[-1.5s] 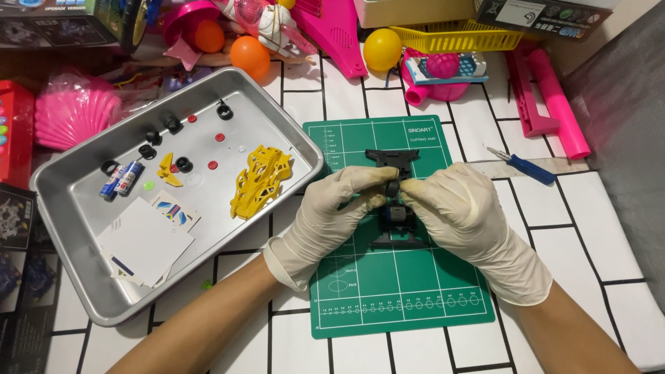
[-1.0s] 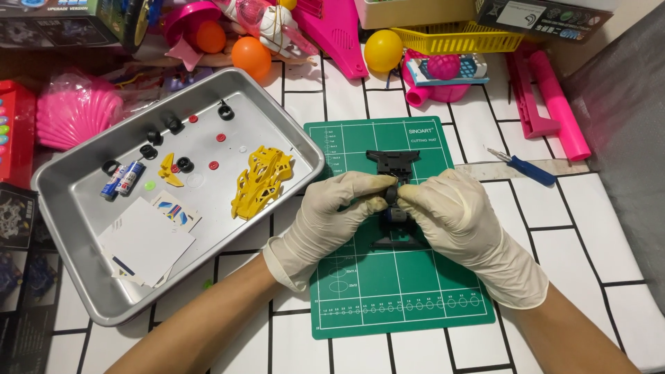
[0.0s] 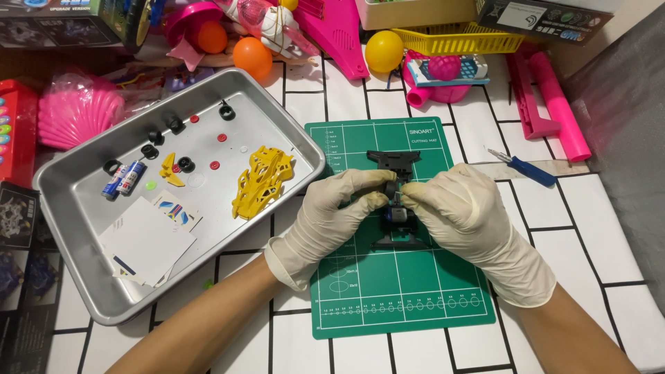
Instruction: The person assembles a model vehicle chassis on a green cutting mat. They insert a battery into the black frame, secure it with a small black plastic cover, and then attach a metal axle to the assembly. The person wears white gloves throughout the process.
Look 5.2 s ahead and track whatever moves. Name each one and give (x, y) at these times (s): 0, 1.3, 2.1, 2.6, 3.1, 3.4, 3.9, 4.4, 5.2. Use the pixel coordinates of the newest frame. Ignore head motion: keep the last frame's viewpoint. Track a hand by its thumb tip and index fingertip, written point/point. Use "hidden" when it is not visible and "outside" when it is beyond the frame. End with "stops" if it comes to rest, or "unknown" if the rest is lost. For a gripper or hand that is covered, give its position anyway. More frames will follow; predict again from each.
metal axle with black wheel: (393, 191) (396, 197) (409, 178) (411, 180) (411, 184) (411, 176) (405, 184) (401, 187) (436, 219)
black wheel: (186, 164) (186, 164) hidden hidden (237, 144) (350, 177) (376, 186) (376, 186) (371, 196)
left hand: (392, 194)/(392, 173) (398, 210)/(397, 179) (182, 154)/(178, 155) (177, 165)/(181, 165) (232, 151)/(236, 139) (350, 194)/(362, 168) (380, 190)/(382, 165) (376, 188)/(384, 170) (359, 195)/(372, 189)
right hand: (407, 188)/(405, 192) (399, 198)/(404, 193) (418, 178)/(414, 167) (417, 184)/(415, 177) (414, 184)/(410, 181) (420, 176)/(411, 174) (413, 185)/(412, 182) (412, 190)/(407, 189) (440, 220)/(435, 218)

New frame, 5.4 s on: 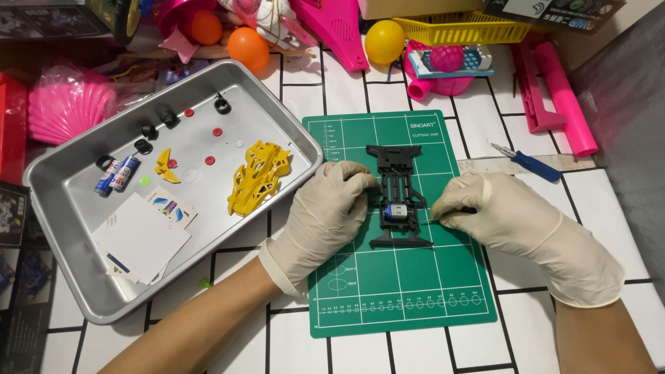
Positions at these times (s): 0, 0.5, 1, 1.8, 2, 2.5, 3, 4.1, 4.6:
left hand: (361, 192)/(374, 183) (391, 217)/(385, 187) (397, 222)/(386, 185) (131, 180)/(141, 167) (141, 192)/(149, 175) (134, 188)/(146, 172) (372, 186)/(374, 187) (411, 211)/(421, 208) (410, 219)/(392, 164)

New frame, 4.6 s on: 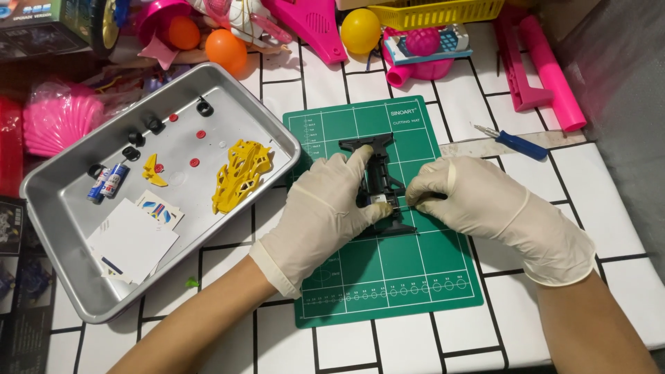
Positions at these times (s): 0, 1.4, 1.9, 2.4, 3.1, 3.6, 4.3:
black model car chassis: (378, 185) (366, 188) (359, 169) (344, 183) (326, 178) stops
metal axle with black wheel: (412, 207) hidden (395, 199) (385, 210) (372, 206) (368, 206) (366, 207)
left hand: (390, 207)/(369, 153) (382, 212)/(355, 139) (379, 197)/(327, 110) (362, 208)/(332, 147) (338, 208)/(307, 134) (341, 209)/(319, 144) (338, 207)/(328, 154)
right hand: (422, 204)/(411, 206) (403, 207)/(396, 211) (404, 197)/(397, 199) (391, 208)/(383, 209) (381, 201)/(372, 203) (370, 205)/(368, 204) (370, 207)/(364, 203)

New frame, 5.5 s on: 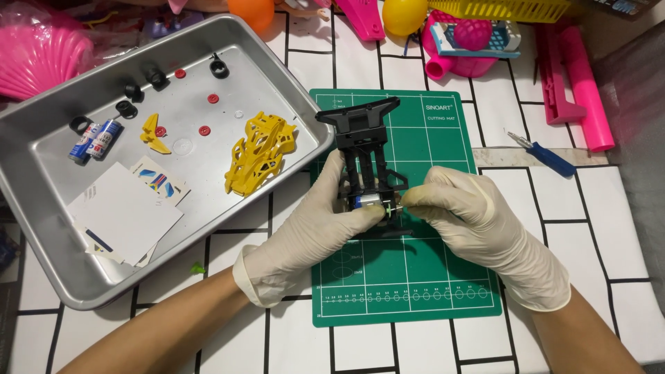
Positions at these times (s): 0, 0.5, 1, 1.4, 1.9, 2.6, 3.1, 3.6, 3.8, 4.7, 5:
metal axle with black wheel: (403, 207) (401, 208) (398, 213) (400, 208) (430, 197) (424, 198) (423, 197) (424, 201) (422, 200) stops
left hand: (382, 208)/(377, 151) (387, 213)/(377, 155) (389, 215)/(377, 159) (388, 209)/(376, 154) (383, 206)/(348, 143) (381, 205)/(352, 143) (384, 204)/(365, 145) (384, 205)/(367, 148) (384, 204)/(360, 146) (384, 205)/(367, 148) (384, 205)/(355, 143)
right hand: (413, 204)/(405, 201) (407, 206)/(405, 204) (403, 210)/(402, 210) (402, 208)/(401, 203) (433, 207)/(426, 187) (425, 215)/(417, 187) (425, 215)/(423, 186) (424, 217)/(419, 190) (421, 217)/(418, 190) stops

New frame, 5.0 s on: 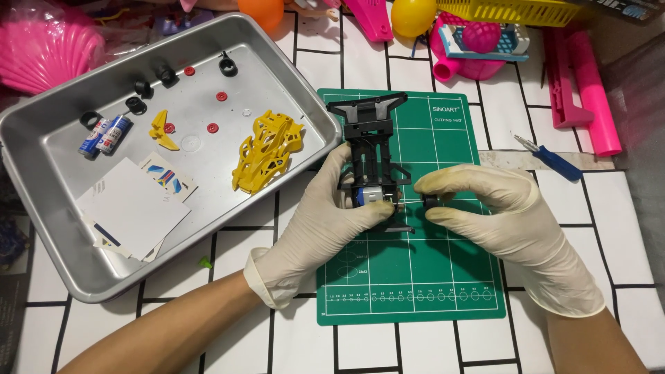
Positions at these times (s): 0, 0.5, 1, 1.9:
left hand: (392, 206)/(362, 143) (392, 206)/(358, 144) (391, 207)/(366, 145) (392, 207)/(379, 154)

